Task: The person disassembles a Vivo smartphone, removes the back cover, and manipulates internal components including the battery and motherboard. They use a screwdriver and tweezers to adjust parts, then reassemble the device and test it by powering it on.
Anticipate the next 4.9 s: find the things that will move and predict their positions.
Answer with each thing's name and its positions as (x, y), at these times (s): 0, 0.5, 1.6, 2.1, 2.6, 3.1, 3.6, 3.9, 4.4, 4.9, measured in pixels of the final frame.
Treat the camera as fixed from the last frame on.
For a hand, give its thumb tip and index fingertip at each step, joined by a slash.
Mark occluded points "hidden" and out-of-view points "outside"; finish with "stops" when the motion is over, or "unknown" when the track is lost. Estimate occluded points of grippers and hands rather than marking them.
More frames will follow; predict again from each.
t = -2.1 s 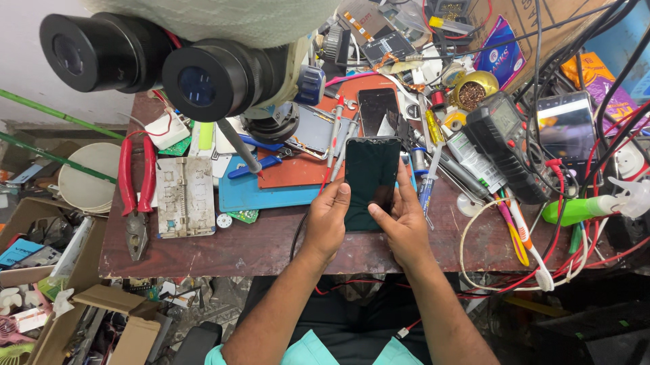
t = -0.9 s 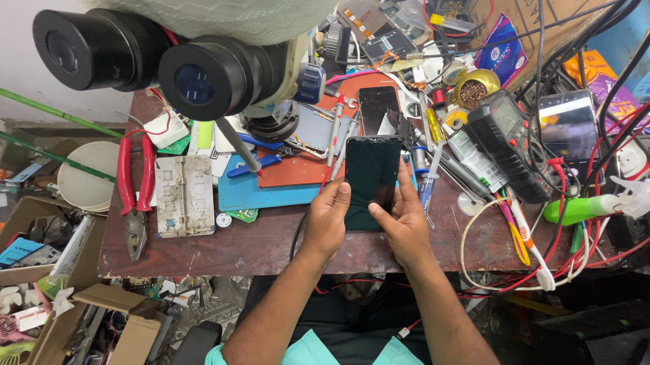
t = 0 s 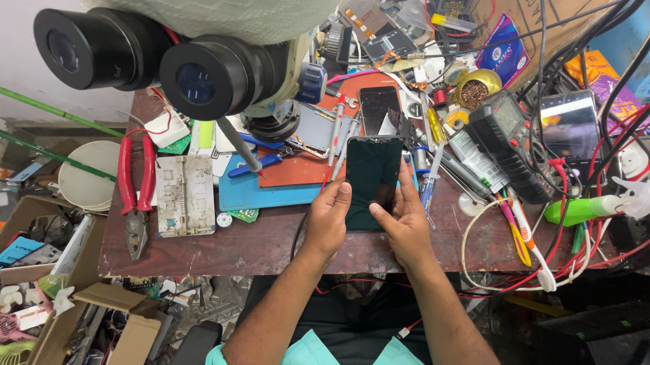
Vivo smartphone with open back: (372, 184) (372, 183) (355, 199) (361, 201) (365, 202) (367, 204) (368, 204) (368, 205) (364, 200) (360, 198)
left hand: (346, 185)/(362, 177) (345, 186)/(361, 179) (319, 194)/(370, 185) (331, 193)/(371, 190) (330, 188)/(385, 180) (335, 188)/(387, 183) (335, 186)/(388, 186) (335, 186)/(389, 186) (331, 179)/(381, 178) (339, 189)/(369, 185)
right hand: (370, 209)/(399, 157) (371, 209)/(399, 156) (355, 229)/(368, 214) (377, 184)/(390, 167) (406, 163)/(405, 164) (403, 151)/(409, 150) (402, 128)/(403, 137) (399, 127)/(394, 140) (407, 171)/(418, 153) (378, 185)/(386, 150)

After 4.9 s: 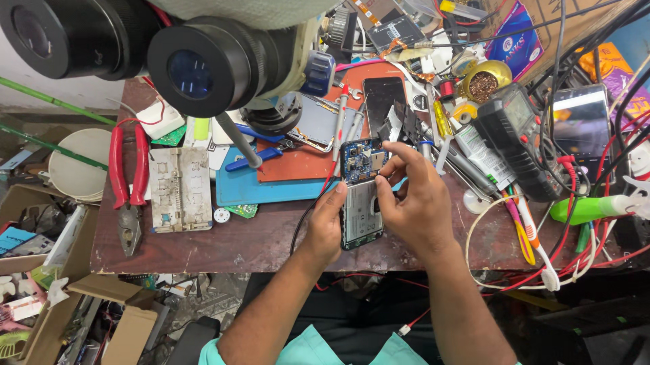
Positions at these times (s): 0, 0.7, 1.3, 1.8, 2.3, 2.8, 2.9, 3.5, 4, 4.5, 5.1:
left hand: (340, 183)/(371, 180) (337, 178)/(370, 174) (333, 178)/(383, 174) (336, 185)/(381, 180) (334, 182)/(382, 184) (339, 188)/(381, 184) (340, 188)/(380, 184) (337, 189)/(372, 187) (339, 190)/(368, 181) (336, 190)/(365, 181) (340, 192)/(370, 184)
right hand: (380, 181)/(390, 144) (381, 175)/(401, 142) (401, 171)/(384, 151) (391, 176)/(384, 156) (391, 181)/(388, 156) (392, 181)/(391, 159) (390, 181)/(393, 159) (390, 178)/(391, 166) (387, 178)/(392, 170) (385, 177)/(391, 176) (389, 179)/(394, 167)

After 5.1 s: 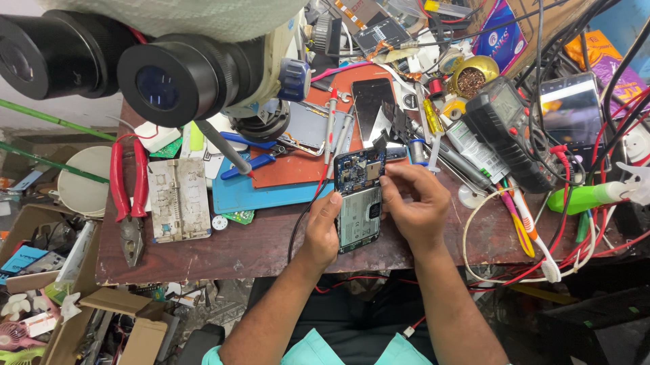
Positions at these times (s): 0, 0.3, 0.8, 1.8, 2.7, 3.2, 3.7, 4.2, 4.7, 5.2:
Vivo smartphone with open back: (359, 198) (358, 198) (361, 198) (365, 202) (369, 205) (368, 207) (369, 207) (373, 208) (377, 211) (374, 207)
left hand: (337, 194)/(366, 185) (336, 195)/(364, 187) (340, 193)/(370, 187) (343, 202)/(372, 187) (347, 209)/(378, 192) (341, 204)/(378, 200) (341, 204)/(379, 199) (349, 208)/(382, 199) (352, 213)/(385, 200) (346, 202)/(384, 202)
right hand: (385, 179)/(389, 167) (384, 179)/(388, 171) (385, 182)/(389, 173) (392, 185)/(399, 172) (395, 192)/(392, 173) (394, 194)/(390, 179) (397, 193)/(392, 176) (401, 194)/(396, 179) (405, 197)/(398, 186) (405, 193)/(395, 176)

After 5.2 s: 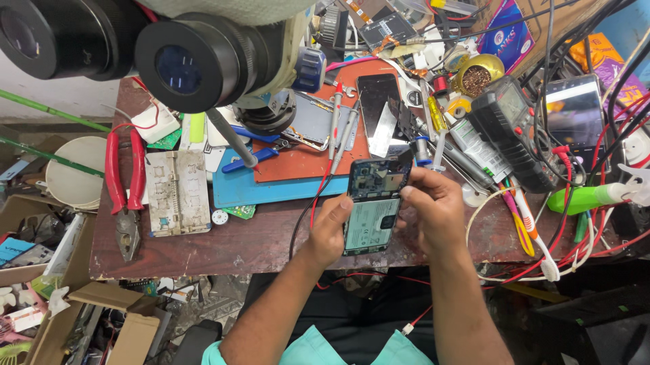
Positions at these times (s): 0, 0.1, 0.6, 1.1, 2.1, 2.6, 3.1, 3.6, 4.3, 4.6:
Vivo smartphone with open back: (375, 204) (373, 204) (373, 205) (374, 204) (372, 200) (367, 200) (368, 200) (369, 200) (355, 188) (359, 185)
left hand: (348, 199)/(386, 199) (347, 197)/(383, 199) (347, 197)/(378, 196) (347, 195)/(378, 201) (344, 190)/(385, 195) (342, 189)/(376, 192) (342, 190)/(375, 192) (347, 190)/(378, 192) (323, 173)/(360, 167) (335, 187)/(360, 159)
right hand: (406, 190)/(397, 174) (398, 189)/(393, 173) (379, 179)/(379, 176) (378, 179)/(378, 176) (422, 172)/(390, 167) (388, 190)/(376, 174) (390, 185)/(376, 175) (388, 183)/(376, 171) (399, 186)/(409, 159) (356, 232)/(374, 190)

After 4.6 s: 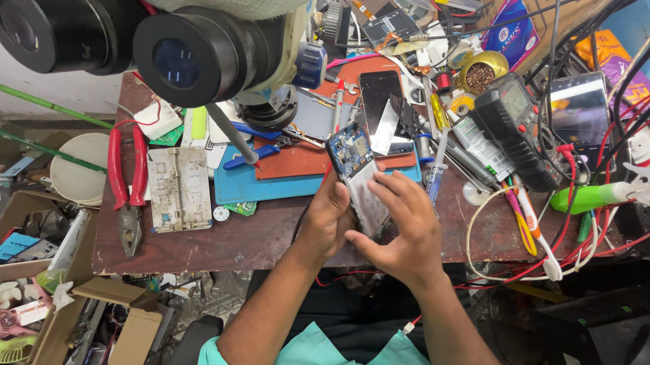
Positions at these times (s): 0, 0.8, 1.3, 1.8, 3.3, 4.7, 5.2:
Vivo smartphone with open back: (361, 182) (363, 195) (384, 187) (371, 188) (384, 178) stops
metal tweezers: hidden hidden hidden hidden hidden (581, 215) (478, 174)
left hand: (337, 184)/(362, 157) (335, 196)/(331, 183) (396, 221)/(353, 193) (364, 204)/(361, 193) (382, 179)/(355, 170) (381, 188)/(357, 177) (380, 182)/(355, 173)
right hand: (358, 230)/(376, 187) (404, 206)/(395, 191) (404, 204)/(396, 194) (409, 202)/(395, 191) (440, 203)/(447, 196) (559, 219)/(543, 202) (429, 172)/(444, 162)

